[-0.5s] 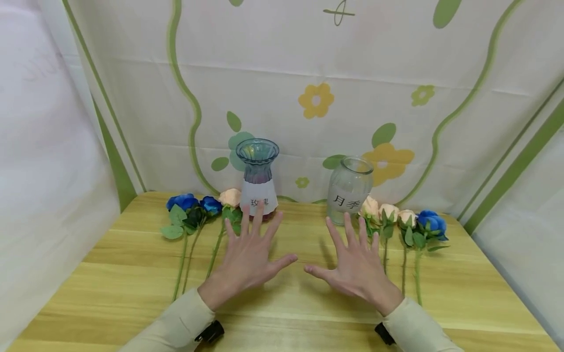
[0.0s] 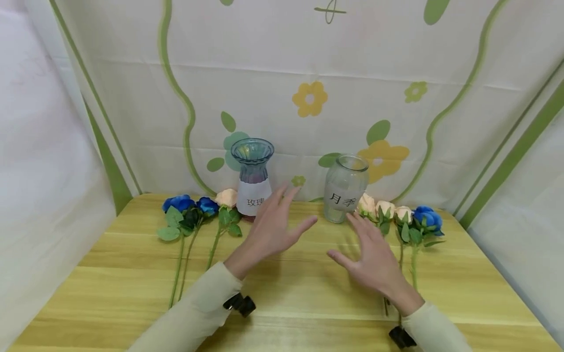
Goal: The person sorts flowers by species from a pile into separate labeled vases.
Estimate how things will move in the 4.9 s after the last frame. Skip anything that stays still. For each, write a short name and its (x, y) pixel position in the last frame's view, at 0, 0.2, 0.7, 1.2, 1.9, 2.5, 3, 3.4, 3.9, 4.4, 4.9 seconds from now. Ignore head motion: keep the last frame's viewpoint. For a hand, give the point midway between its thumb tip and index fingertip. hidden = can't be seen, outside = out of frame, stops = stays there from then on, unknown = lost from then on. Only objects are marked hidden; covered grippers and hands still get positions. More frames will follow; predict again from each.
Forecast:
peach rose with light green stem: (368, 212) (368, 212) (368, 212) (372, 242) (368, 238) (390, 197) (440, 190) (459, 177) (433, 165) (410, 157) (397, 151)
left hand: (309, 201) (322, 182) (347, 159) stops
right hand: (340, 233) (359, 228) (378, 234) (373, 246) (375, 241) (388, 212) (423, 190) (444, 171) (415, 160) (390, 156) (376, 156)

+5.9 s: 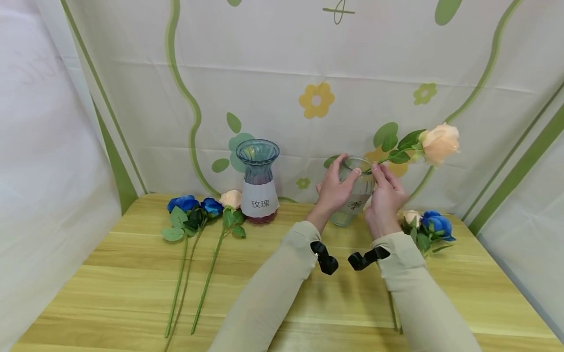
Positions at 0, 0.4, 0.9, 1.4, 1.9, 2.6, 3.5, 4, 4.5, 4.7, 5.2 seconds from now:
peach rose with dark stem: (386, 247) (386, 247) (386, 247) (386, 247) (386, 247) (386, 247) (386, 255) (389, 252) (396, 244) (402, 239) (427, 220)
right hand: (379, 162) (384, 172) (402, 192) (412, 213) (399, 239) (391, 252) (390, 255) (394, 252) (394, 238) (398, 234) (420, 221)

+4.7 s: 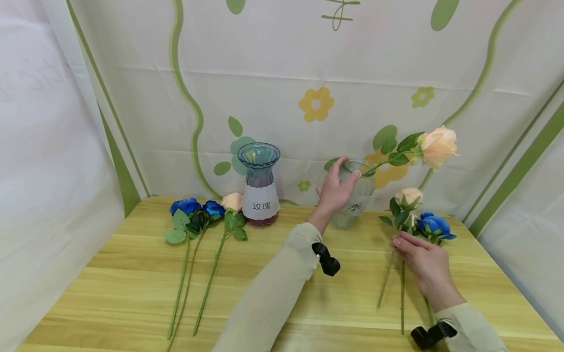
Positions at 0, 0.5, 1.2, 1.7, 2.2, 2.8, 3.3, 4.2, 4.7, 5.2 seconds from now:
peach rose with dark stem: (398, 237) (423, 218) (453, 199) (463, 192) (474, 184) (458, 162) (427, 160) (393, 148) (379, 162) (374, 164)
right hand: (398, 235) (419, 222) (438, 200) unknown

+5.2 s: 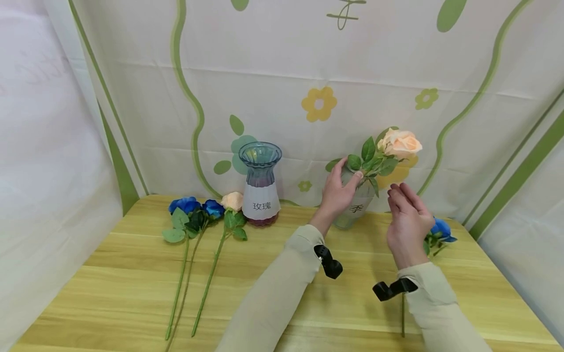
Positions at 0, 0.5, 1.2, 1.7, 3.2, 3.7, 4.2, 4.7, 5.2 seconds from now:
small peach rose with dark stem: (404, 305) (404, 305) (404, 305) (404, 305) (404, 258) (402, 255) (402, 237) (425, 211) (455, 199)
right hand: (399, 185) (421, 202) (421, 237) (412, 255) (405, 262) (405, 263) (402, 246) (416, 222) (431, 207)

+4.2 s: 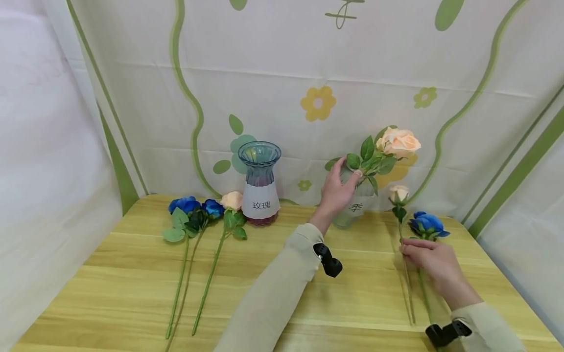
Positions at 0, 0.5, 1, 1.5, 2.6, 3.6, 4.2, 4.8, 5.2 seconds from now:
small peach rose with dark stem: (401, 236) (424, 209) (453, 197) (470, 195) (477, 177) (482, 179) (472, 196) (480, 169) (453, 160)
right hand: (401, 244) (415, 220) (430, 205) (441, 193) (437, 170) (446, 178) (445, 190) (440, 167) (415, 160)

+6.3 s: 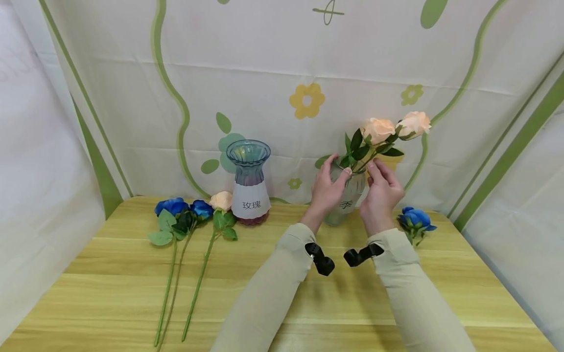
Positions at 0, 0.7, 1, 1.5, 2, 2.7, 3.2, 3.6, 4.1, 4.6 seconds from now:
small peach rose with dark stem: (385, 146) (378, 155) stops
peach rose with light green stem: (211, 246) (211, 246) (211, 246) (211, 246) (211, 246) (211, 246) (211, 246) (208, 247) (213, 235) (216, 212)
left hand: (345, 159) (344, 159) (345, 158) (341, 160) (296, 173) (219, 215) (209, 239) (207, 256) (213, 243) (220, 223)
right hand: (375, 158) (381, 175) (377, 182) (369, 185) (367, 186) stops

